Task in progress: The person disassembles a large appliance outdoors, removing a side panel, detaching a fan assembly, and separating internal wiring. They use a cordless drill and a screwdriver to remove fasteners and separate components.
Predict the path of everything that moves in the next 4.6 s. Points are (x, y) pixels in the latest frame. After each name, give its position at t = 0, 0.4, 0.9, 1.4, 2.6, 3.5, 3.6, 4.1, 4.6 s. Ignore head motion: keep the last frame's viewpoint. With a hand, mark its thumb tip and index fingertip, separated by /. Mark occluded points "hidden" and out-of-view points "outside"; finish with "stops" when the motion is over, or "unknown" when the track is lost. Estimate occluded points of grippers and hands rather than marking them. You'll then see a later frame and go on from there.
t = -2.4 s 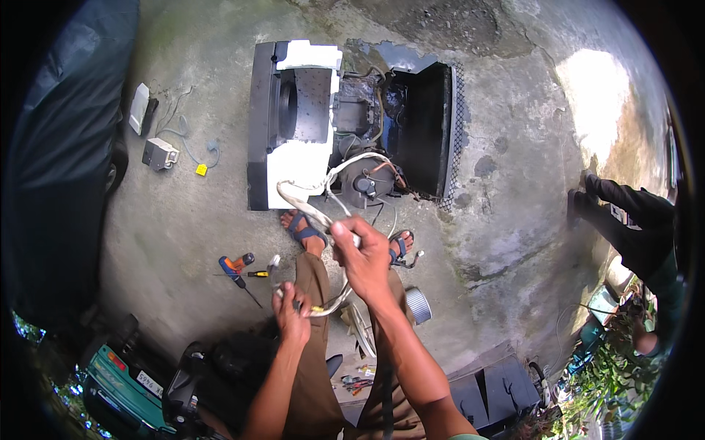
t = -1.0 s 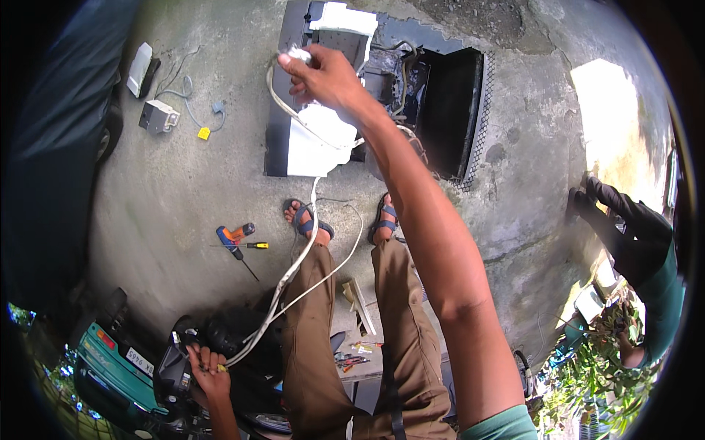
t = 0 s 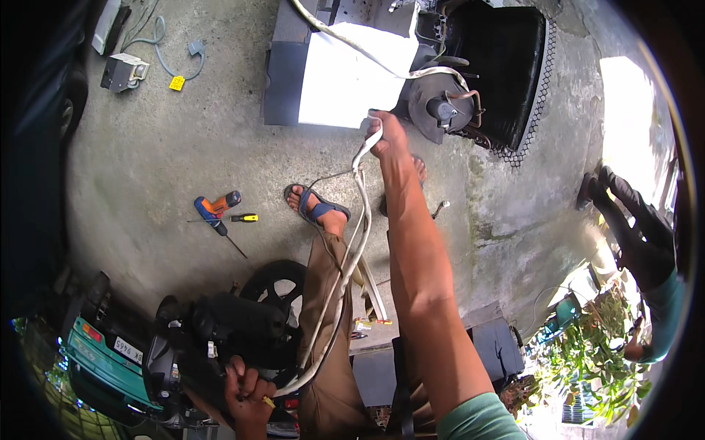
white wiring harness with yellow tag: (355, 258) (345, 271) (265, 307) (38, 253) (133, 72) stops
white sleeved compressor cable: (380, 64) (380, 64) (380, 64) (380, 64) (434, 163) (500, 155) stops
white foam and dark plastic blower housing: (336, 49) (336, 49) (336, 49) (336, 49) (336, 49) (341, 15) stops
left hand: (218, 366)/(233, 372) (202, 367)/(217, 374) (103, 386)/(108, 382) unknown
right hand: (374, 109)/(371, 110) (383, 118)/(377, 118) (334, 210)/(330, 211) (187, 188)/(195, 187) (462, 209)/(454, 203) (250, 105)/(325, 123) (250, 110)/(322, 117) (243, 128)/(304, 119) (246, 120)/(286, 149)

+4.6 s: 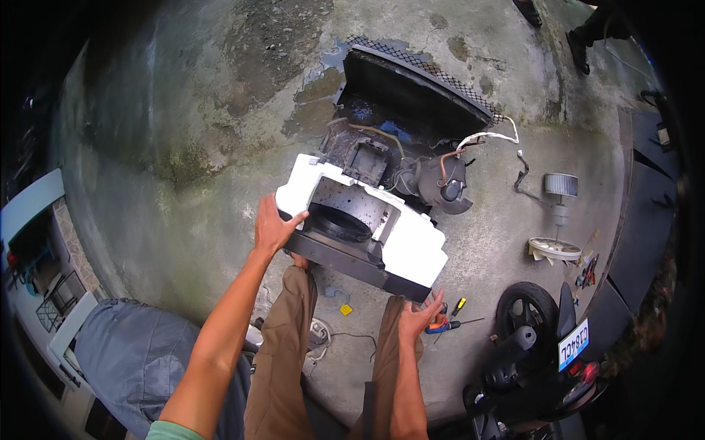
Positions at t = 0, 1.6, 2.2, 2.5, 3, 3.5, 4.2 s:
black and yellow screwdriver: (456, 308) (456, 308) (474, 354) (388, 360) (335, 313) (325, 313) (317, 312)
left hand: (300, 213)/(277, 197) (263, 205)/(251, 194) (261, 210)/(259, 204) (272, 232)/(275, 211) (287, 231)/(283, 215) (286, 225)/(281, 212) (289, 224)/(289, 212)
right hand: (408, 301)/(436, 288) (442, 313)/(450, 314) (471, 353)/(482, 352) (389, 374)/(403, 369) (326, 328)/(335, 310) (317, 323)/(326, 311) (310, 323)/(320, 312)

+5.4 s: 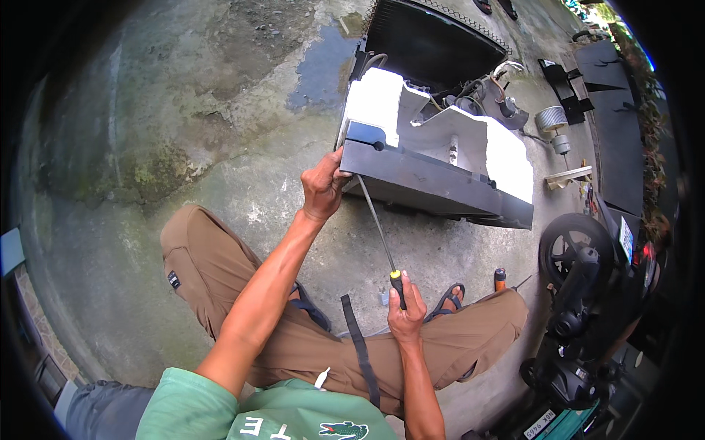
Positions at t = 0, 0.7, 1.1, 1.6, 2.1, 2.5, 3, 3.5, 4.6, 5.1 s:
white foam and dark plastic blower housing: (435, 152) (435, 152) (435, 152) (435, 152) (435, 152) (435, 152) (451, 156) (543, 78) (236, 51) (241, 48)
black and yellow screwdriver: (395, 277) (396, 283) (380, 286) (376, 285) (367, 250) (370, 270) (389, 246) stops
left hand: (353, 167)/(347, 144) (355, 168)/(350, 144) (352, 170)/(352, 150) (352, 170)/(357, 154) (348, 166)/(359, 146) (318, 132)/(327, 128) (340, 114)/(339, 131) outside (185, 108)/(182, 116) (190, 96)/(178, 103)
right hand: (393, 290)/(404, 268) (396, 301)/(406, 279) (377, 307)/(390, 284) (371, 302)/(384, 282) (359, 260)/(368, 245) (374, 272)/(385, 265) (527, 209)/(517, 193) (665, 203)/(656, 175) (289, 41)/(319, 43) (374, 273)/(375, 257)

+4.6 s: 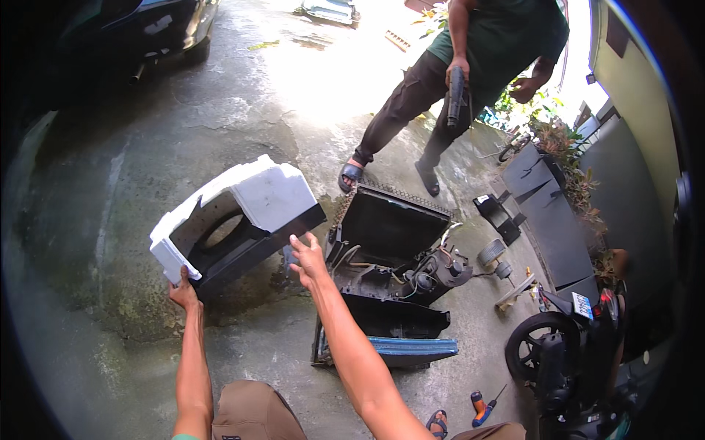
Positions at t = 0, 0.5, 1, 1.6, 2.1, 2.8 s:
white foam and dark plastic blower housing: (237, 225) (234, 219) (273, 215) stops
black and yellow screwdriver: (373, 400) (373, 400) (373, 400) (484, 394) outside (504, 435)
left hand: (183, 265)/(177, 269) (184, 251)/(170, 252) (186, 312)/(163, 293) outside/(270, 428) outside (509, 391)/(486, 388)
right hand: (290, 234)/(308, 234) (367, 421)/(364, 410) (368, 409)/(367, 402) (464, 414)/(464, 407) outside (472, 439)/(470, 435)

